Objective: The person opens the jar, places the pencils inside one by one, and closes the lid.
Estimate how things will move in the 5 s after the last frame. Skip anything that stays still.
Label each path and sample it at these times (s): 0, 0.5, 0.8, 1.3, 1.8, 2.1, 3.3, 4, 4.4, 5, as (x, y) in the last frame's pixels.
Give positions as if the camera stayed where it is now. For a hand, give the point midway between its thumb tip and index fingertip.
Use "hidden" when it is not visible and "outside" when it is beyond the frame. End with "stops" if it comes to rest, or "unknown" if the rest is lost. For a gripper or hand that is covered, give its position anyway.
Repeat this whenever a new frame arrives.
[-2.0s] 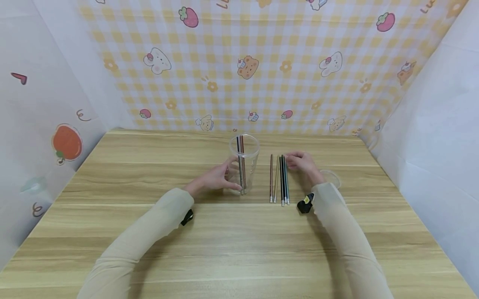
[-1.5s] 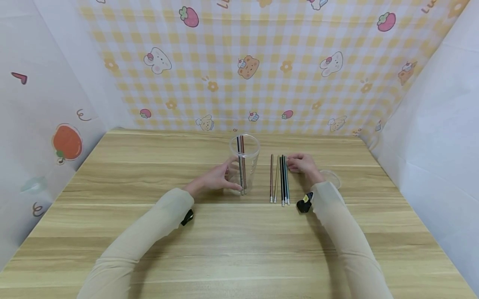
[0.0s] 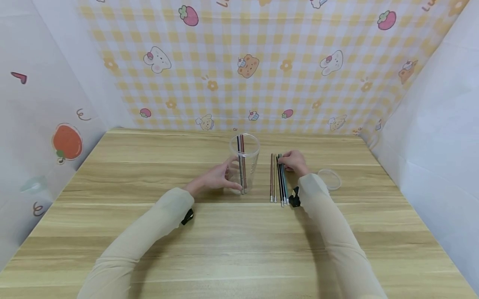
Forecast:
teal pencil: (284, 179) (286, 176) (286, 171) (289, 161) (285, 155) (286, 151) (293, 117) (295, 100) (278, 108) (258, 134)
right hand: (278, 162) (282, 156) (287, 148) (292, 135) (288, 126) (288, 121) (303, 81) (315, 64) (296, 76) (258, 105)

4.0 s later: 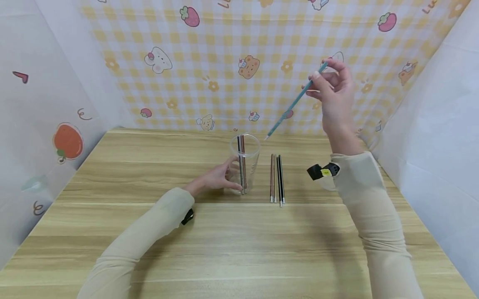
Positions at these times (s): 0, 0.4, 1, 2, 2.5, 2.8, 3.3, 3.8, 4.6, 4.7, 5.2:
teal pencil: (296, 101) (279, 109) (258, 135) (251, 153) (249, 161) (246, 164) stops
right hand: (316, 65) (297, 78) (259, 106) (248, 126) (245, 132) (246, 130) (269, 121) (278, 139) (280, 162) (280, 163) (276, 164)

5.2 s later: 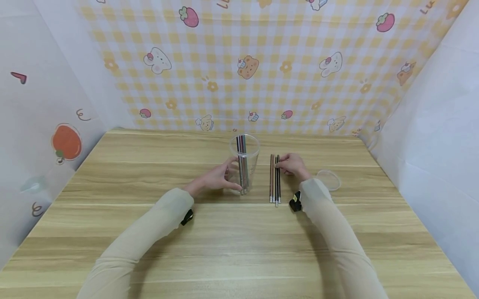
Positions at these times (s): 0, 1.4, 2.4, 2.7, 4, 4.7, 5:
black pencil: (279, 179) (285, 166) (286, 137) (289, 125) (266, 119) (247, 147) (246, 152)
right hand: (275, 164) (284, 148) (289, 116) (295, 101) (275, 102) (252, 125) (250, 125)

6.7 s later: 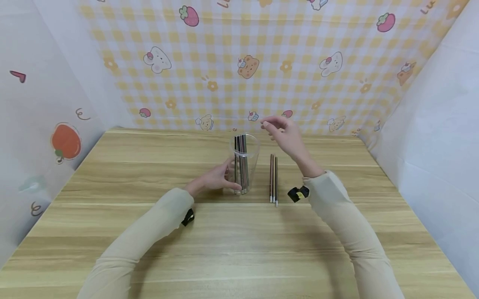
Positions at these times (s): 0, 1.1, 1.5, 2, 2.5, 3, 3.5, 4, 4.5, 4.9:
yellow pencil: (273, 179) (273, 179) (273, 179) (273, 179) (276, 179) (279, 178) (284, 175) (291, 158) (288, 139) (297, 122)
right hand: (261, 122) (276, 159) (273, 166) (273, 168) (272, 168) (275, 166) (278, 161) (286, 143) (292, 123) (305, 105)

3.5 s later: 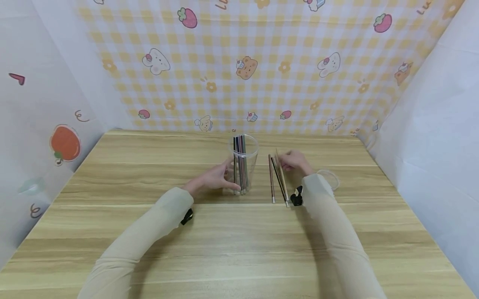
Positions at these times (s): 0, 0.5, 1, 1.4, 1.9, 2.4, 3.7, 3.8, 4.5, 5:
yellow pencil: (283, 175) (290, 158) (286, 140) (295, 122) (289, 113) (260, 133) (247, 160) (247, 160) (246, 165) (246, 165)
right hand: (277, 162) (285, 143) (291, 123) (303, 105) (302, 99) (267, 118) (254, 137) (254, 138) (256, 134) (276, 132)

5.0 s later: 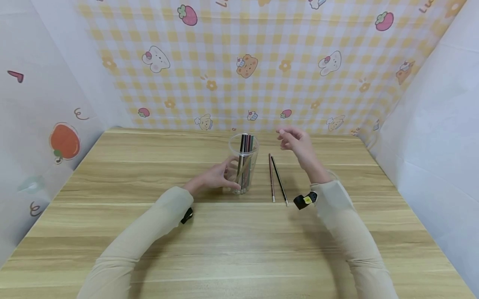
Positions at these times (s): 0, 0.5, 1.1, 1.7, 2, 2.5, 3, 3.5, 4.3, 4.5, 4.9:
black striped pencil: (280, 181) (280, 181) (280, 181) (284, 182) (285, 179) (286, 166) (285, 156) (293, 139) (305, 116) (296, 119) (266, 134)
right hand: (276, 131) (277, 155) (274, 166) (278, 170) (280, 164) (287, 148) (290, 141) (301, 125) (324, 105) (314, 107) (275, 124)

